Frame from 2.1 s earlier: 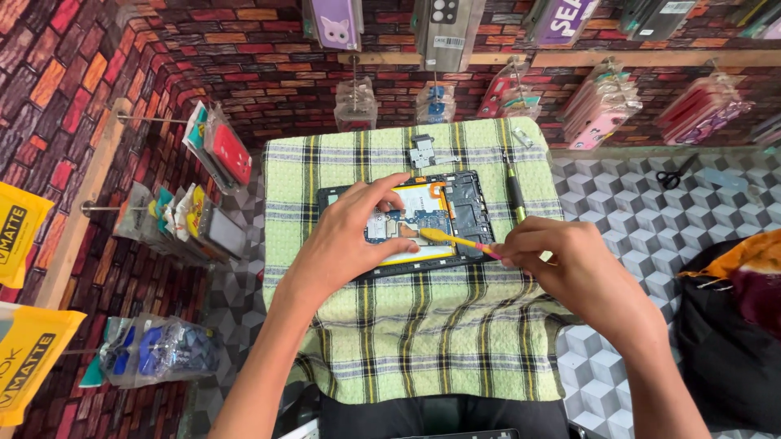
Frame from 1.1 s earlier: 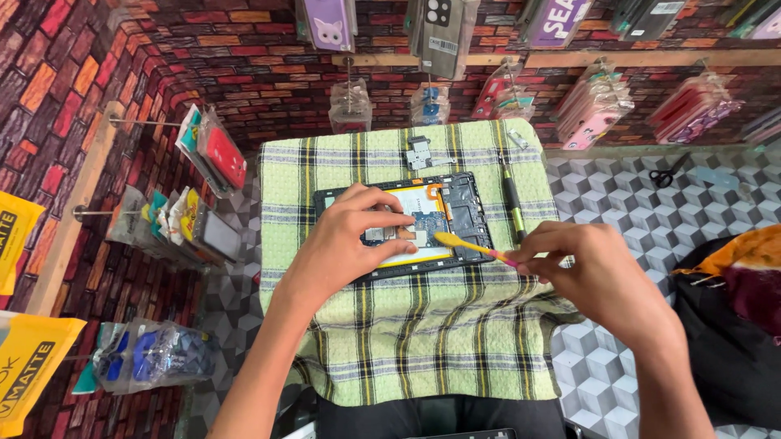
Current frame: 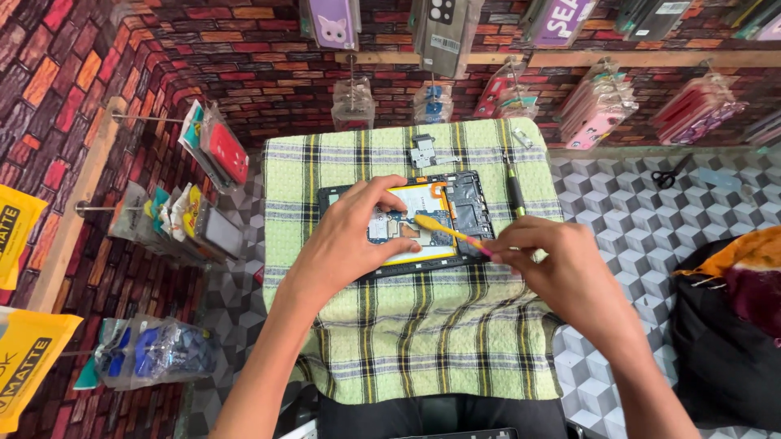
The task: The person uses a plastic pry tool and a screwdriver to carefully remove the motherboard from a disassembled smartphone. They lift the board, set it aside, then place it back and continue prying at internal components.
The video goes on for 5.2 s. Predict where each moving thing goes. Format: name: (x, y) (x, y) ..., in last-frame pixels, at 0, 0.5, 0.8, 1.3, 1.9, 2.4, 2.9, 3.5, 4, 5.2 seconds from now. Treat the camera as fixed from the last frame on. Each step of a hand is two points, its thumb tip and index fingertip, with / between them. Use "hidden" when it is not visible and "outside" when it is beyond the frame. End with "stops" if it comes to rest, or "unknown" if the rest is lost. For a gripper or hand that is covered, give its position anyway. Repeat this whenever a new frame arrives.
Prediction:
yellow and pink toothbrush: (482, 246) (471, 227) (505, 235) (517, 249) (524, 250) (519, 249) (521, 250) (528, 234) (478, 250) (508, 233)
blue motherboard: (400, 227) (403, 228) (402, 228) (401, 228) (402, 229) (402, 228) (403, 220) (414, 237) (403, 240) (402, 241)
left hand: (416, 252)/(403, 181) (418, 250)/(404, 182) (418, 250)/(402, 184) (417, 250)/(402, 186) (418, 249)/(403, 190) (417, 251)/(407, 200) (414, 237)/(412, 200) (433, 273)/(424, 224) (390, 234)/(403, 222) (393, 238)/(406, 226)
right hand: (500, 258)/(487, 247) (497, 241)/(482, 229) (526, 248)/(512, 232) (530, 261)/(522, 246) (546, 254)/(531, 241) (551, 255)/(530, 244) (553, 251)/(530, 243) (556, 241)/(541, 228) (495, 253)/(485, 243) (524, 236)/(515, 228)

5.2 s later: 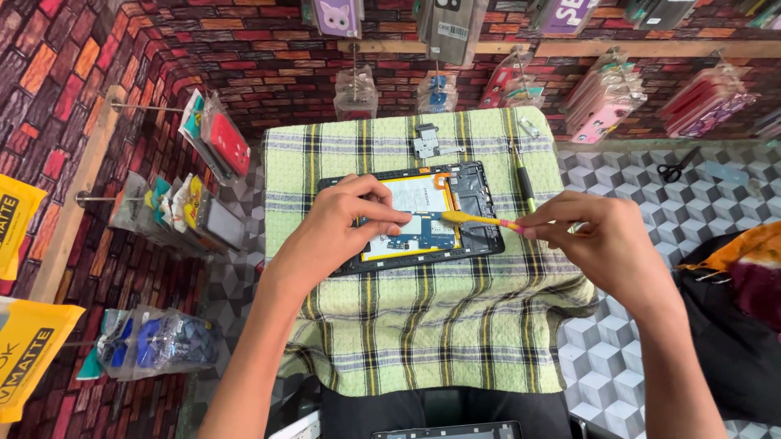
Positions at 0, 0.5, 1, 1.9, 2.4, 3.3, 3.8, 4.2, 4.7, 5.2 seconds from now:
yellow and pink toothbrush: (512, 226) (514, 231) (502, 224) (468, 251) (455, 252) (428, 243) (428, 237) (438, 225) (478, 195) (518, 177)
blue motherboard: (404, 233) (408, 233) (406, 230) (409, 235) (409, 233) (403, 231) (406, 233) (414, 242) stops
left hand: (396, 229)/(408, 218) (395, 228)/(410, 219) (402, 230)/(404, 204) (381, 214)/(386, 211) (381, 214)/(385, 209) (384, 218)/(387, 211) (384, 213)/(389, 210) (394, 256)/(400, 236) (408, 260)/(402, 240) (404, 249)/(414, 243)
right hand: (529, 229)/(521, 220) (533, 232)/(522, 222) (520, 229)/(509, 219) (490, 253)/(474, 243) (479, 255)/(463, 247) (462, 257)/(435, 241) (461, 249)/(437, 235) (461, 237)/(443, 222) (497, 210)/(489, 195) (538, 190)/(532, 173)

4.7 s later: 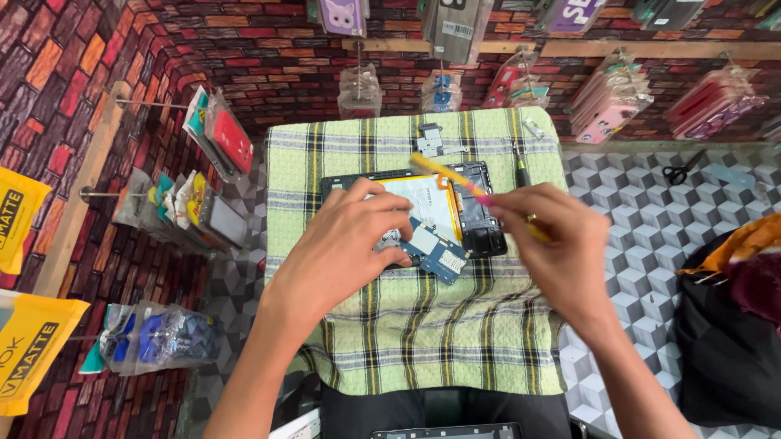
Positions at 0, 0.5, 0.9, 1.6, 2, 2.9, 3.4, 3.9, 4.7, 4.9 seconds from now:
yellow and pink toothbrush: (481, 196) (522, 179) (495, 197) (491, 208) (476, 216) (478, 243) (469, 230) (460, 241) (430, 240) (432, 254)
blue motherboard: (420, 243) (419, 247) (381, 218) (396, 215) (393, 217) (400, 216) stops
left hand: (410, 261)/(404, 241) (406, 250)/(417, 243) (365, 204)/(396, 194) (397, 235)/(404, 204) (393, 232)/(403, 206) (396, 235)/(407, 206) (401, 236)/(397, 191) (404, 235)/(397, 179) (377, 243)/(379, 189) (379, 243)/(382, 188)
right hand: (500, 212)/(493, 196) (542, 192)/(536, 175) (516, 208)/(508, 194) (507, 220)/(502, 207) (499, 225)/(488, 212) (483, 262)/(479, 247) (481, 251)/(473, 238) (482, 259)/(468, 247) (457, 263)/(439, 246) (458, 269)/(443, 261)

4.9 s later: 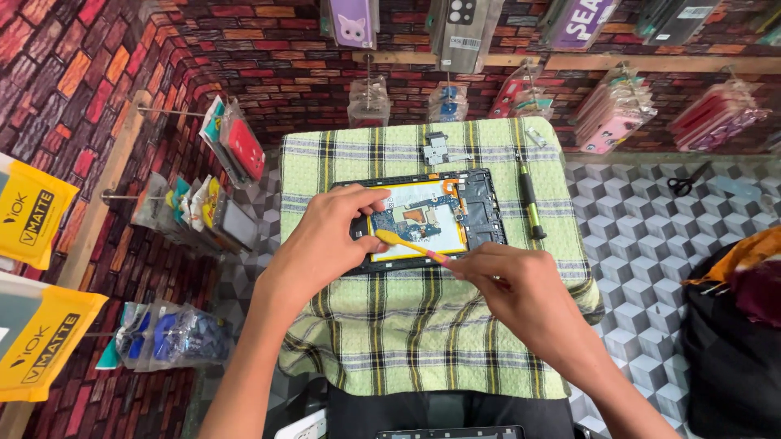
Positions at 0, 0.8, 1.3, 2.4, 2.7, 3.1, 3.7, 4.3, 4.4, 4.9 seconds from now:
yellow and pink toothbrush: (438, 257) (483, 245) (523, 225) (582, 190) (574, 177) (574, 183) stops
black and green screwdriver: (527, 190) (527, 190) (527, 190) (527, 190) (527, 190) (527, 190) (527, 192) (589, 188) (593, 188) (599, 183)
left hand: (387, 246)/(391, 194) (378, 244)/(391, 211) (369, 244)/(391, 210) (406, 247)/(390, 204) (447, 306)/(438, 224) (445, 268)/(433, 193) (443, 258)/(425, 183) (447, 251)/(426, 172) stops
right hand: (463, 272)/(449, 264) (510, 254)/(497, 246) (550, 240)/(538, 228) (566, 202)/(568, 178) (555, 192)/(567, 170) (552, 192)/(570, 172) (521, 212)/(539, 186) (586, 185)/(601, 165) (591, 186)/(609, 164) (602, 182)/(623, 160)

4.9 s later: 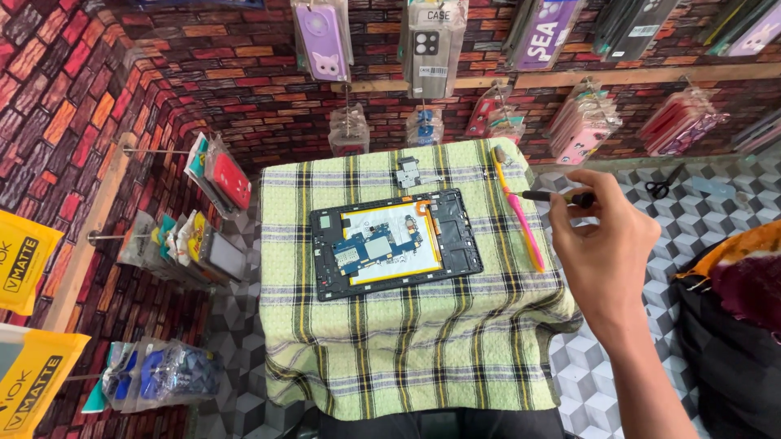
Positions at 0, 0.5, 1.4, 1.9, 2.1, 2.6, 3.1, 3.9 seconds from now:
blue motherboard: (376, 246) (376, 246) (383, 241) (393, 227) (390, 230) (365, 207) (368, 221) (457, 220)
black and green screwdriver: (555, 198) (559, 197) (503, 211) (495, 206) (495, 208) (490, 222) (483, 228) (524, 225)
left hand: (410, 269)/(388, 194) (402, 275)/(384, 194) (376, 260)/(374, 214) (393, 246)/(392, 194) (388, 243)/(387, 202) (353, 208)/(344, 177) (342, 197)/(345, 179) (423, 234)/(407, 183)
right hand: (555, 197)/(572, 175) (561, 197)/(577, 174) (500, 211)/(515, 185) (486, 217)/(530, 167) (485, 213)/(528, 166) (487, 220)/(467, 203) (482, 223)/(459, 217) (497, 234)/(495, 221)

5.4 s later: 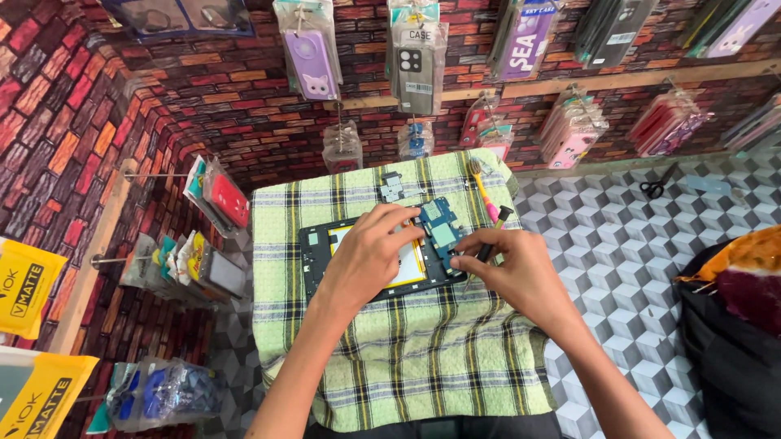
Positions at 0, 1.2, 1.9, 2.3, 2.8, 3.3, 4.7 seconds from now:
blue motherboard: (441, 234) (463, 214) (451, 235) (440, 239) stops
black and green screwdriver: (491, 240) (537, 210) (507, 234) (493, 237) (486, 241) (491, 237) (504, 215)
left hand: (392, 244)/(419, 232) (443, 224)/(447, 206) (395, 243)/(424, 227) (399, 239)/(418, 232) (400, 243)/(415, 233) (402, 240)/(418, 230) (404, 248)/(420, 241)
right hand: (457, 262)/(459, 251) (506, 217)/(500, 204) (473, 235)/(471, 234) (461, 239)/(463, 232) (459, 247)/(460, 236) (461, 242)/(459, 237) (487, 223)/(478, 211)

